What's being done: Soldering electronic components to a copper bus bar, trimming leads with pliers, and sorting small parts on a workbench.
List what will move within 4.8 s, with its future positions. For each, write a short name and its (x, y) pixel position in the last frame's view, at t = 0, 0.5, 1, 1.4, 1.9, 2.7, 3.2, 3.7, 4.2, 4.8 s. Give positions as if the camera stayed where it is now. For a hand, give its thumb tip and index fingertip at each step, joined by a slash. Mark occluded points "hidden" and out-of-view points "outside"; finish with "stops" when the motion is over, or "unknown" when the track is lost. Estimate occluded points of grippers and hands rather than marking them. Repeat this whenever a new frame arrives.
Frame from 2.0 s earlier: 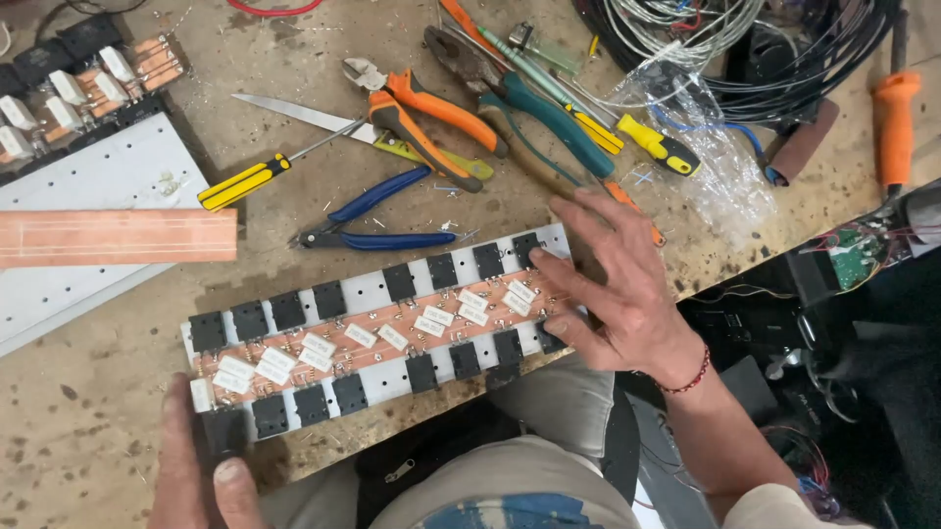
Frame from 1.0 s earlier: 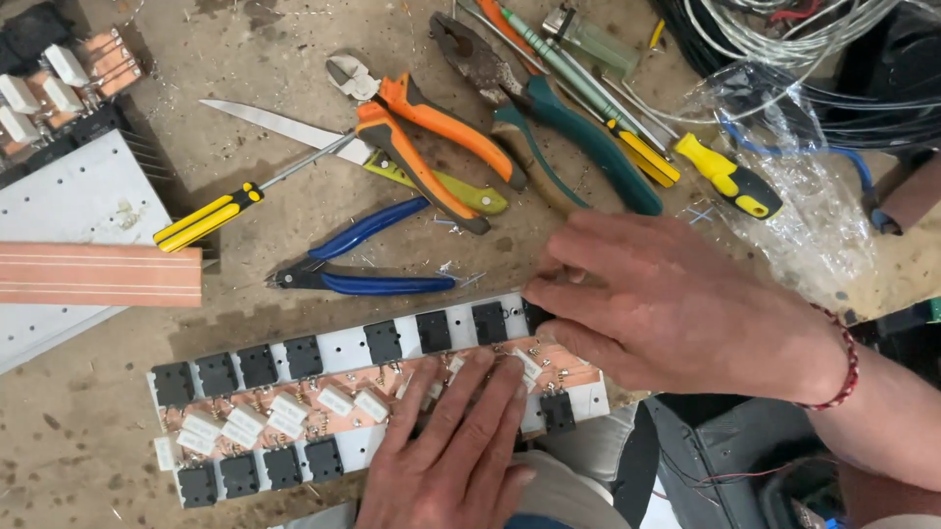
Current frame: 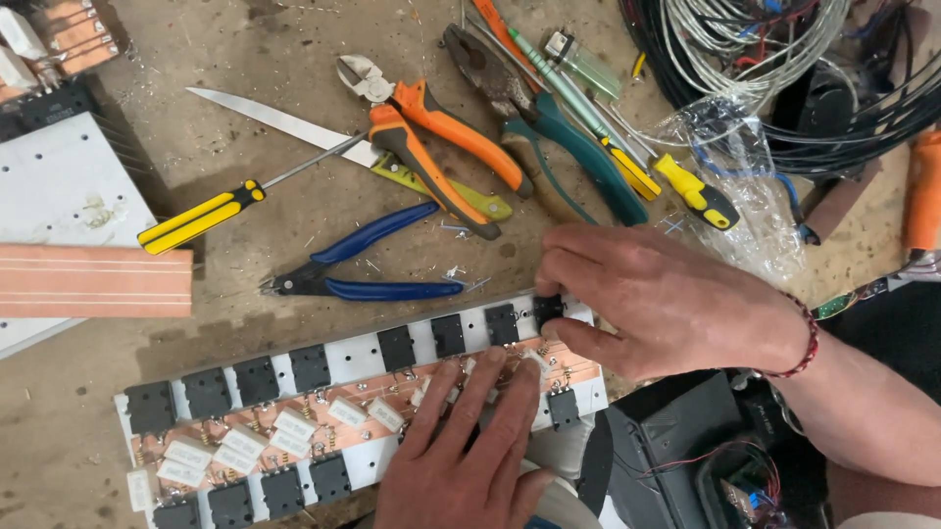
copper circuit board with transistors on aluminium heatsink: (368, 416) (389, 419) (447, 447) (437, 422) (416, 422) (419, 422) (449, 423) (432, 424) (412, 425) (406, 430)
left hand: (560, 480)/(537, 378) (567, 479)/(551, 394) (544, 326)/(542, 292) (564, 337)/(562, 314) (554, 327)/(558, 318) (557, 326)/(554, 335) (578, 332)/(585, 294) (567, 319)/(595, 299) (543, 325)/(599, 294) (564, 351)/(615, 343)
right hand: (547, 330)/(552, 298) (554, 333)/(559, 305) (605, 320)/(605, 301) (591, 325)/(567, 291) (583, 310)/(593, 320) (584, 309)/(600, 318) (579, 437)/(633, 371) (582, 428)/(627, 355) (611, 380)/(596, 329) (596, 385)/(594, 354)

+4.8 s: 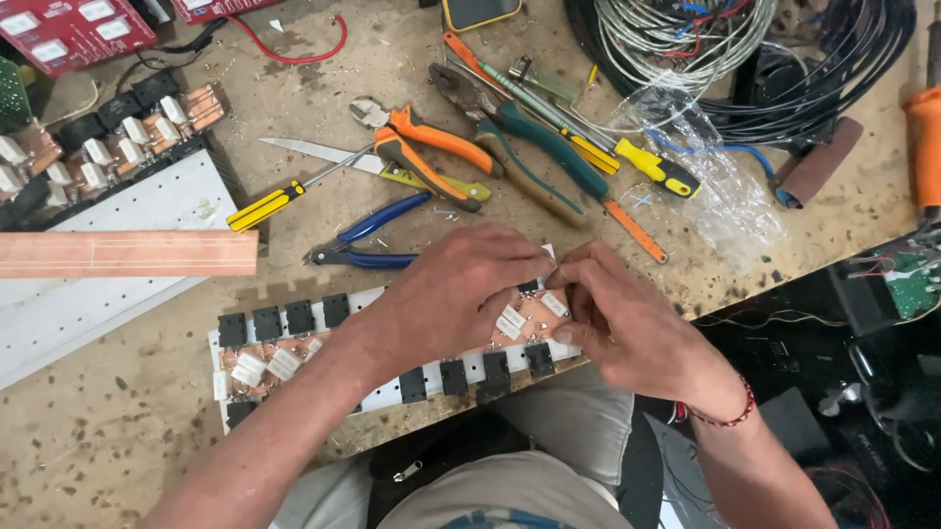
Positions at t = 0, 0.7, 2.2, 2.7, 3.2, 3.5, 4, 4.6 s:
copper circuit board with transistors on aluminium heatsink: (404, 370) (420, 370) (406, 342) (390, 353) stops
orange-handled soldering iron: (928, 125) (928, 125) (928, 125) (884, 215) (828, 327) (700, 374) (703, 384) (663, 394)
left hand: (509, 283)/(550, 274) (526, 299)/(558, 267) (520, 264)/(540, 251) (518, 264)/(535, 254) (515, 273)/(525, 270) (513, 266)/(533, 264) (505, 263)/(507, 283) (504, 261)/(527, 266)
right hand: (560, 329)/(555, 301) (579, 349)/(582, 318) (627, 309)/(641, 280) unknown

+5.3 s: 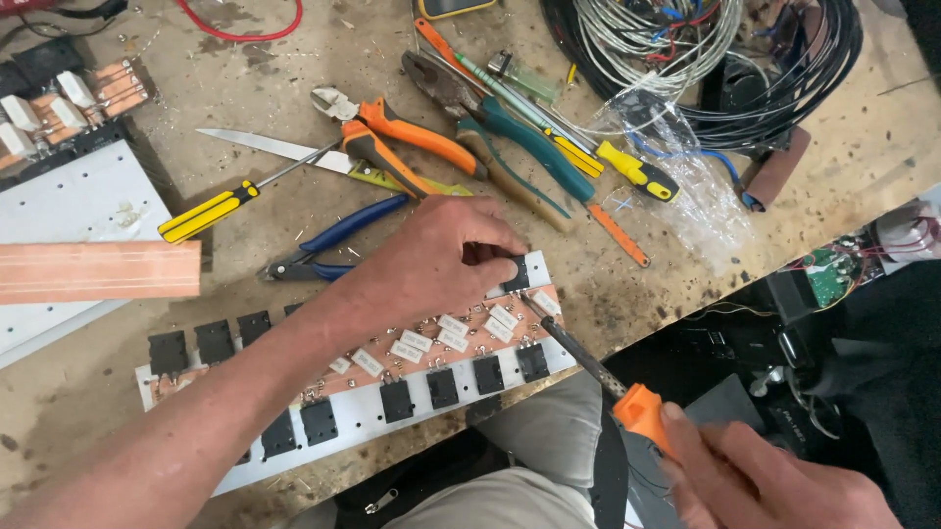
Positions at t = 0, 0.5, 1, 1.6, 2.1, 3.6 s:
orange-handled soldering iron: (641, 410) (643, 403) (671, 400) (645, 395) (648, 398) (655, 401)

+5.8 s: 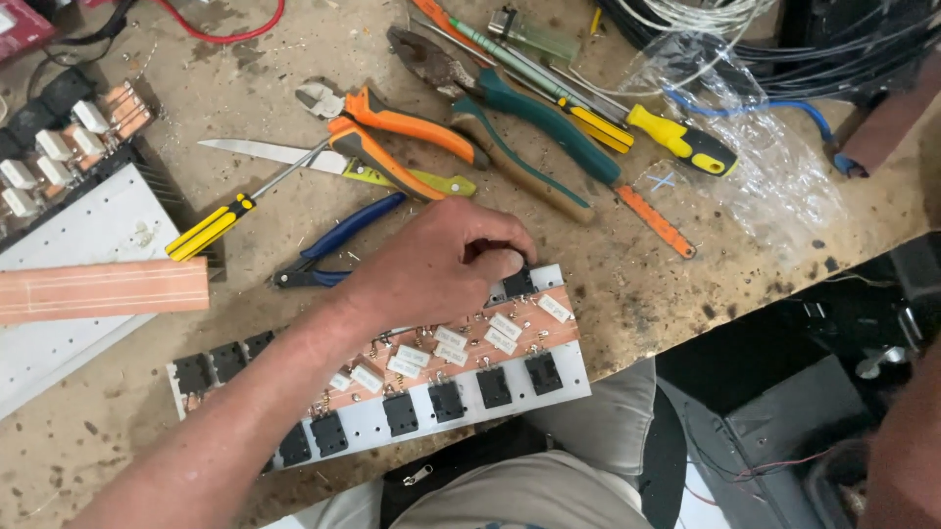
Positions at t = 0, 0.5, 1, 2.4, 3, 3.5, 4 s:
orange-handled soldering iron: hidden (771, 409) (776, 417) (678, 434) (676, 429) (702, 438) outside
left hand: (512, 258)/(536, 269) (508, 260)/(532, 274) (486, 262)/(462, 292) (492, 265)/(454, 287) (507, 267)/(504, 305) (510, 265)/(499, 299) (509, 267)/(529, 278)

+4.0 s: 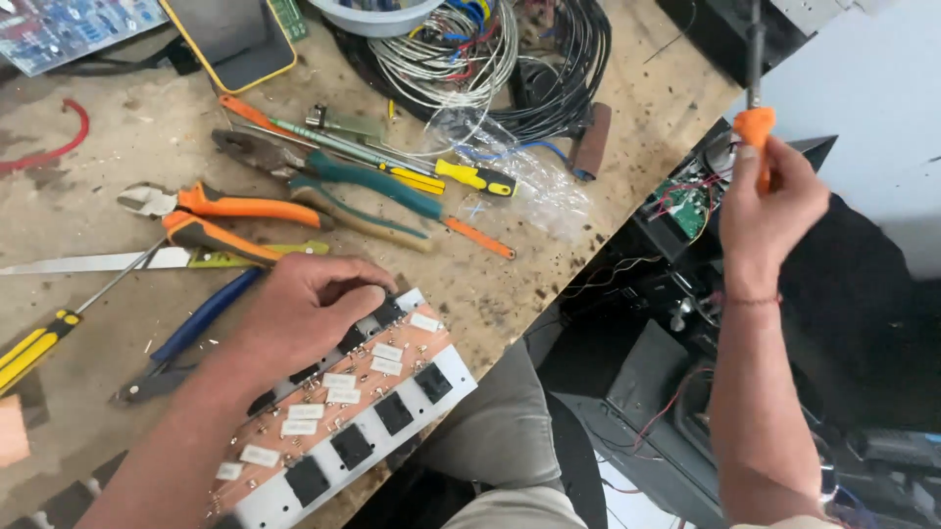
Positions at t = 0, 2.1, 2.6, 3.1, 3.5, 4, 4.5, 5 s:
orange-handled soldering iron: (754, 126) hidden (644, 100) stops
blue-handled flush cutters: (184, 341) (184, 341) (184, 341) (184, 341) (169, 368) (47, 300) (530, 302) (492, 301)
left hand: (376, 293)/(396, 300) (366, 282)/(384, 284) (348, 296)/(371, 274) outside outside outside/(231, 484) (357, 289)/(321, 310) (360, 297)/(340, 318)

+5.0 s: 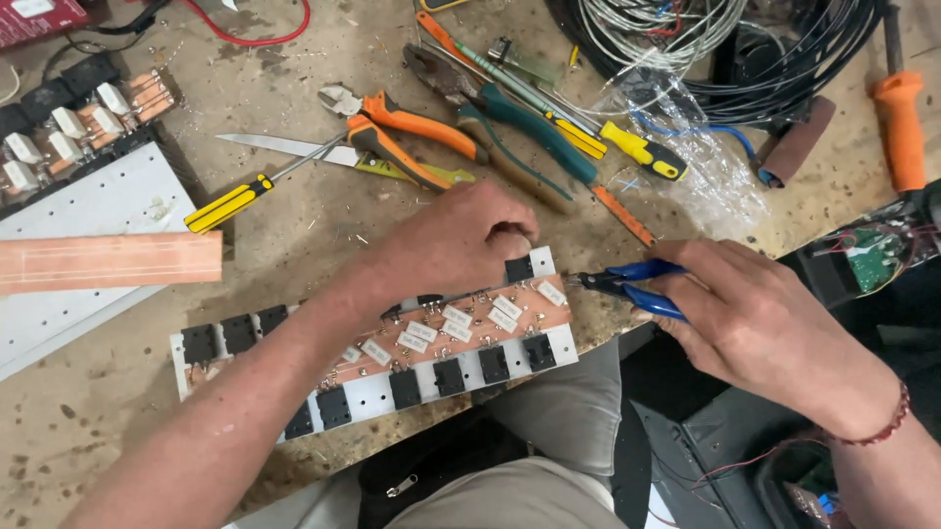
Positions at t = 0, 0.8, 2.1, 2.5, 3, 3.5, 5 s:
blue-handled flush cutters: (632, 284) (610, 275) (567, 270) stops
left hand: (507, 239)/(488, 252) (521, 260)/(495, 270) (521, 273)/(528, 274) (524, 276)/(533, 271) (526, 287)/(540, 271) (526, 291)/(541, 274) (523, 283)/(529, 291)
right hand: (650, 314)/(657, 283) (650, 287)/(654, 272) (595, 284)/(600, 264) (591, 267)/(598, 257) (584, 278)/(583, 258) (586, 280)/(590, 261) (574, 248)/(613, 249)

